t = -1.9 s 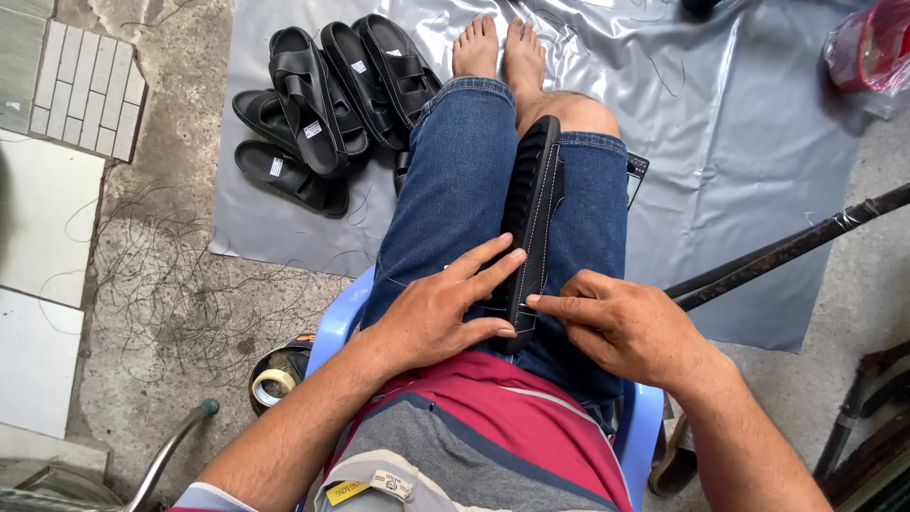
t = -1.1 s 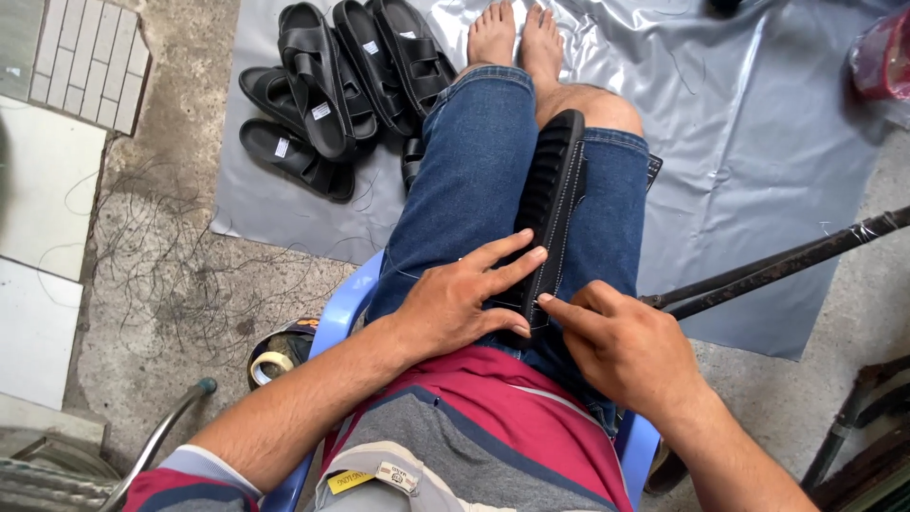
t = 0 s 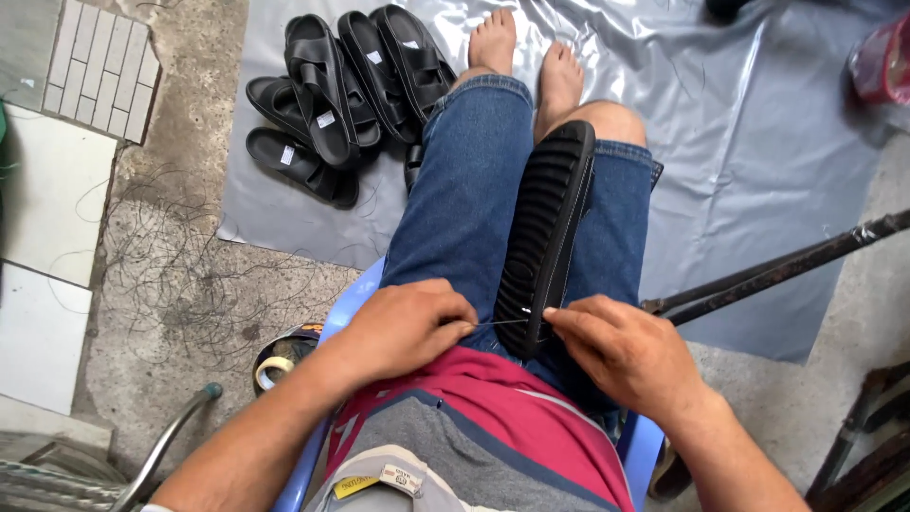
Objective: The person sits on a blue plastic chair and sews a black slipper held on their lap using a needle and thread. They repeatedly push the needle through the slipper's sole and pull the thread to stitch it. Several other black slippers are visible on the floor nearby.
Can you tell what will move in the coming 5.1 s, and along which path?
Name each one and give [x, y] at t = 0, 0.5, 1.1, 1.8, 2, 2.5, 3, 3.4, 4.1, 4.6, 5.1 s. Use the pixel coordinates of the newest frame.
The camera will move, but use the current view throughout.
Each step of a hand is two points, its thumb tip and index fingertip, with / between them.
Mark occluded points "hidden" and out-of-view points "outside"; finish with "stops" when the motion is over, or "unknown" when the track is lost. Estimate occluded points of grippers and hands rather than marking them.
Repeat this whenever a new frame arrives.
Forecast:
sewing awl needle: [532, 313] [524, 311] [553, 310] [589, 309] [587, 339] hidden hidden hidden [580, 316] [582, 321] [549, 308]
thin sewing thread: [500, 323] [514, 313] [537, 313] [569, 313] [566, 324] [538, 335] [539, 331] [565, 317] [538, 303] [528, 303] [481, 297]
left hand: [470, 327]/[469, 326] [504, 312]/[508, 295] [497, 325]/[551, 271] [551, 351]/[559, 288] [554, 326]/[557, 313] [533, 347]/[534, 339] [519, 346]/[532, 343] [502, 352]/[520, 349] [491, 342]/[513, 362] [499, 319]/[521, 290] [429, 239]/[420, 206]
right hand: [563, 328]/[550, 318] [562, 328]/[543, 305] [568, 330]/[540, 293] [617, 344]/[607, 282] [605, 359]/[602, 283] [554, 359]/[555, 362] [556, 357]/[558, 354] [730, 286]/[736, 276] [550, 301]/[548, 291] [547, 301]/[548, 294] [583, 333]/[558, 309]

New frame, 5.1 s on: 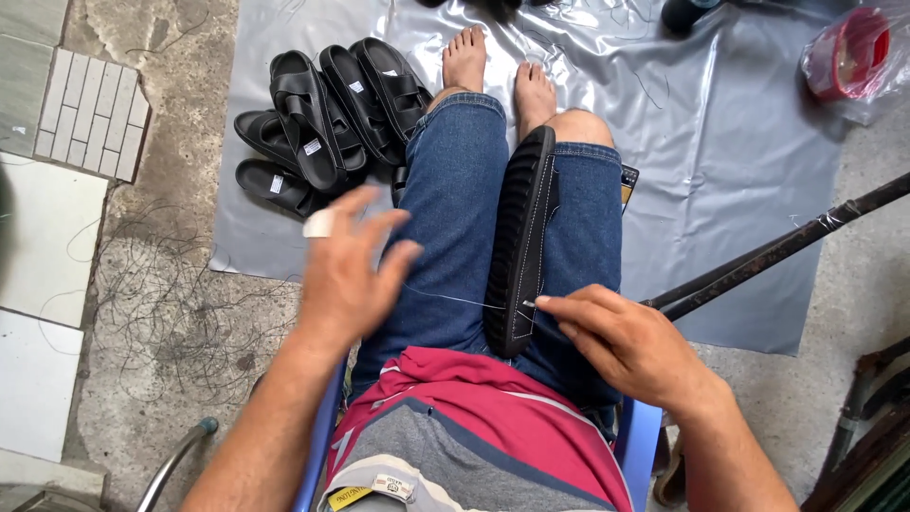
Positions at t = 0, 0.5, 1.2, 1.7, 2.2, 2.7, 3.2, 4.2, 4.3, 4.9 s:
sewing awl needle: [532, 303] [527, 304] hidden hidden [528, 301] [511, 299] [511, 298] [558, 315] [564, 345] hidden
thin sewing thread: [469, 302] [503, 310] [503, 310] [503, 310] [503, 310] [493, 320] [505, 302] [544, 321] [545, 319] [537, 319]
left hand: [415, 246]/[404, 215] [513, 328]/[520, 255] [516, 331]/[519, 247] [518, 330]/[520, 245] [524, 333]/[525, 248] [464, 340]/[466, 334] [496, 315]/[496, 284] [531, 321]/[536, 309] [530, 316]/[536, 306] [517, 344]/[524, 340]
right hand: [565, 325]/[541, 304] [567, 320]/[528, 300] [570, 334]/[529, 303] [554, 317]/[532, 301] [548, 313]/[528, 292] [546, 316]/[530, 305] [545, 317]/[526, 299] [593, 344]/[567, 305] [575, 369]/[570, 286] [553, 325]/[557, 320]

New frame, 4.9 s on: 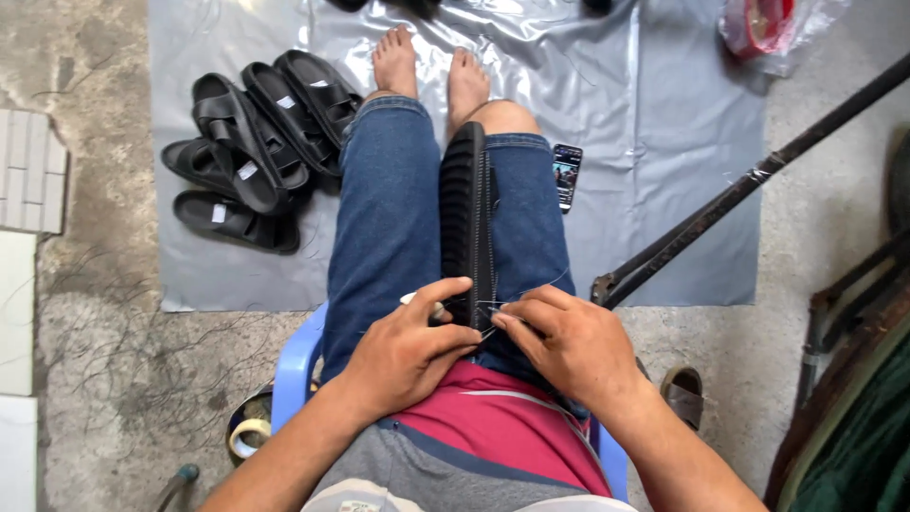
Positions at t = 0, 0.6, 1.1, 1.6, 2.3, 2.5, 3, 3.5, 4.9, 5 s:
sewing awl needle: hidden hidden hidden [518, 301] [482, 294] [476, 295] [480, 296] hidden hidden [456, 295]
thin sewing thread: [489, 316] [487, 315] [476, 318] [472, 296] [420, 302] [452, 304] stops
left hand: [469, 344]/[476, 339] [453, 350]/[463, 344] [430, 322]/[436, 322] [457, 355]/[451, 279] [341, 253]/[328, 226] [449, 322]/[452, 258] [464, 323]/[460, 251] [470, 320]/[462, 249] [446, 318]/[456, 312] [432, 300]/[425, 276]
right hand: [503, 319]/[507, 314] [750, 267]/[723, 256] [501, 302]/[497, 293] [487, 289]/[483, 281] [513, 310]/[485, 289] [510, 306]/[484, 292] [521, 312]/[484, 294] [509, 305]/[485, 291] [496, 317]/[469, 301] [495, 311]/[471, 303]

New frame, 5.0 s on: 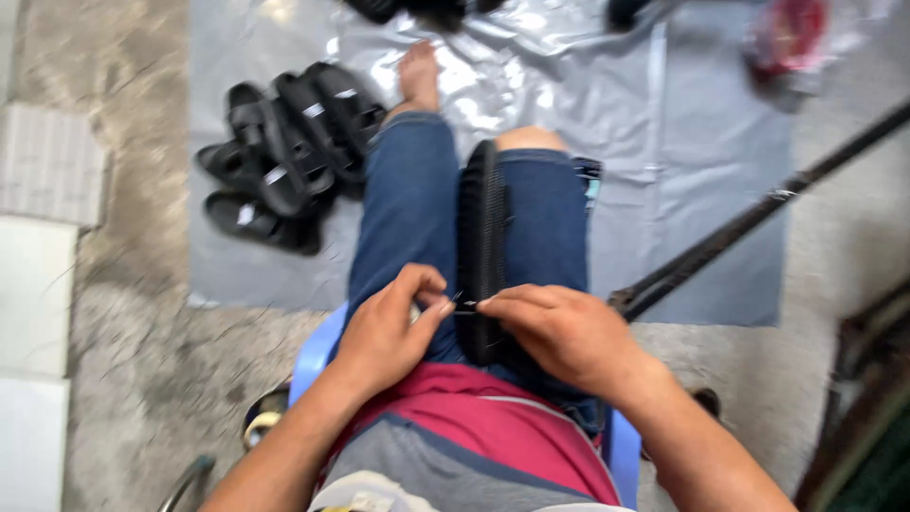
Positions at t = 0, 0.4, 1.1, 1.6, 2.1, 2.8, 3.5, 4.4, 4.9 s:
sewing awl needle: [469, 304] hidden hidden hidden hidden hidden hidden [506, 291] [487, 299]
thin sewing thread: [462, 311] [459, 310] [514, 313] [489, 323] [491, 326] [505, 309] [482, 300] [439, 305] [467, 306]
left hand: [445, 308]/[440, 284] [448, 325]/[470, 285] [497, 327]/[504, 287] [474, 345]/[471, 353] [482, 367]/[485, 360] [433, 333]/[466, 302] [448, 377]/[477, 337] [329, 256]/[316, 242] [469, 328]/[461, 250]
right hand: [507, 322]/[484, 313] [508, 320]/[479, 306] [553, 321]/[525, 284] [509, 331]/[512, 332] [506, 334]/[511, 331] [623, 282]/[628, 257] [496, 282]/[490, 276] [536, 314]/[514, 288] [524, 311]/[491, 297]

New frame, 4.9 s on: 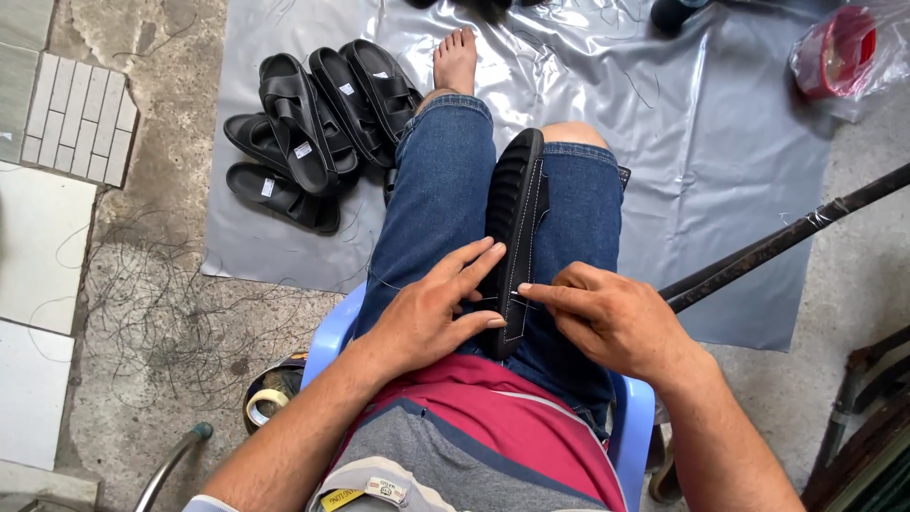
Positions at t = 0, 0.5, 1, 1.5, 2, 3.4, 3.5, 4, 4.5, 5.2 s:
black slipper with white stitching: [512, 242] [514, 244] [510, 239] [511, 242] [511, 262] [513, 251] [512, 250] [515, 252] [513, 248] [513, 256]
sewing awl needle: [519, 294] [518, 297] [514, 294] [505, 288] [504, 291] [566, 319] [569, 317] hidden hidden [563, 293]
thin sewing thread: [495, 300] [495, 300] [495, 300] [495, 300] [489, 304] [537, 294] [537, 294] [521, 302] [523, 310] [517, 297]
left hand: [499, 322]/[500, 243] [501, 322]/[501, 245] [503, 322]/[501, 242] [507, 326]/[502, 245] [469, 325]/[465, 333] [521, 302]/[527, 294] [522, 303]/[528, 293] [508, 336]/[508, 330] [491, 342]/[495, 336] [445, 393]/[472, 409]
right hand: [556, 310]/[523, 293] [556, 311]/[523, 294] [543, 307]/[523, 292] [538, 308]/[527, 293] [533, 311]/[509, 291] [574, 343]/[563, 284] [557, 344]/[554, 275] [541, 302]/[561, 312] [719, 263]/[703, 275] [532, 287]/[530, 276]

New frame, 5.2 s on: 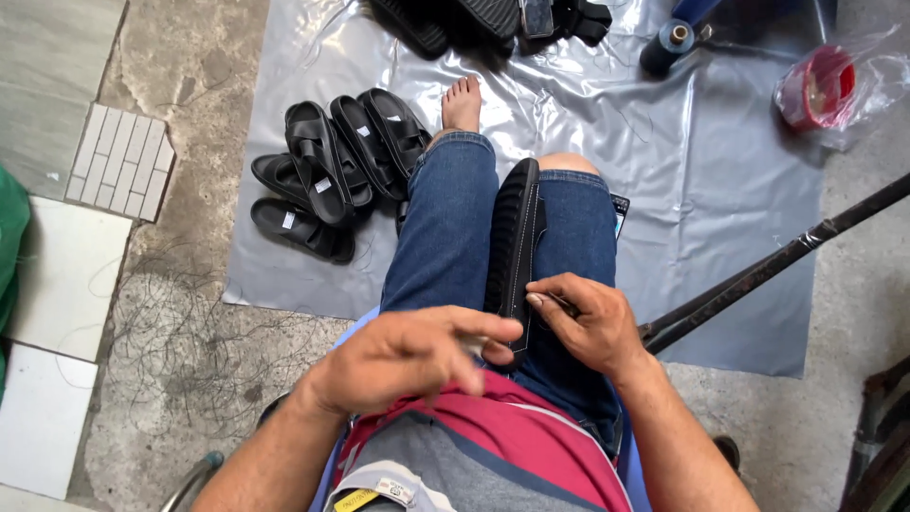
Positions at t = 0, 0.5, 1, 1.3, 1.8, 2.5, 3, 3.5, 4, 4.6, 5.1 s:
sewing awl needle: [562, 303] [563, 308] [537, 303] [522, 300] [521, 300] [507, 296] [498, 294] [503, 292] [502, 294] [573, 287] hidden
thin sewing thread: [519, 306] [516, 300] [505, 306] [493, 305] [493, 305] [493, 305] [493, 305] [487, 311] [498, 300] [549, 300] [525, 312]
left hand: [453, 375]/[477, 392] [485, 314]/[506, 285] [397, 257]/[396, 225] [503, 324]/[506, 255] [507, 326]/[508, 253] [507, 325]/[506, 251] [504, 322]/[504, 251] [453, 326]/[453, 322] [490, 311]/[494, 286] [494, 309]/[521, 258] [522, 309]/[530, 300]
right hand: [533, 298]/[531, 287] [532, 301]/[527, 290] [675, 306]/[650, 268] [559, 316]/[528, 299] [558, 312]/[524, 297] [546, 310]/[527, 299] [526, 308]/[517, 294] [535, 305]/[518, 290] [532, 310]/[513, 282] [607, 320]/[586, 271] [521, 335]/[514, 327]

